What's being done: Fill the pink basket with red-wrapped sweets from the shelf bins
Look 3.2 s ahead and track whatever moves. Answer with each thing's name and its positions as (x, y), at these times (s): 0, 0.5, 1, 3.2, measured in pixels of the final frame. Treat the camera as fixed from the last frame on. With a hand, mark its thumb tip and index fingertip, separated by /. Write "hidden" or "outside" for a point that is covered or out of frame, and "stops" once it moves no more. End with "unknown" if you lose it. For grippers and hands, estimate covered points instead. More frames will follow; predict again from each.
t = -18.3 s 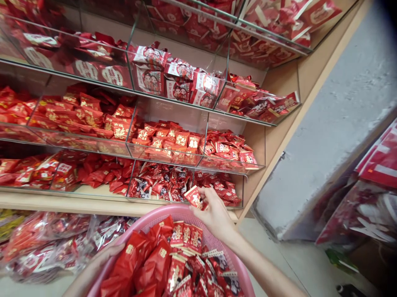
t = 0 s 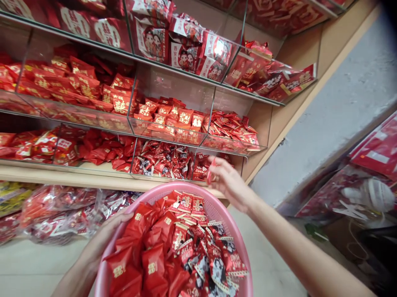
pink plastic basket: (175, 249) (174, 250) (175, 249) (176, 231)
red-wrapped sweet with gold ends: (211, 172) (183, 220) (177, 233) hidden
left hand: (139, 219)/(141, 205) (137, 219)/(140, 206) (138, 219)/(140, 207) (119, 215)/(120, 205)
right hand: (210, 168)/(210, 162) (179, 220)/(187, 220) (185, 224)/(182, 222) (215, 130)/(222, 117)

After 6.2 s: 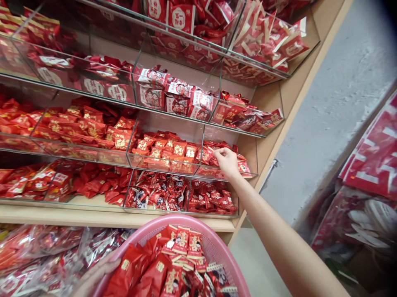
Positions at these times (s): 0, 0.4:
red-wrapped sweet with gold ends: (208, 154) (223, 151)
right hand: (215, 153)/(214, 154) (230, 148)/(231, 151)

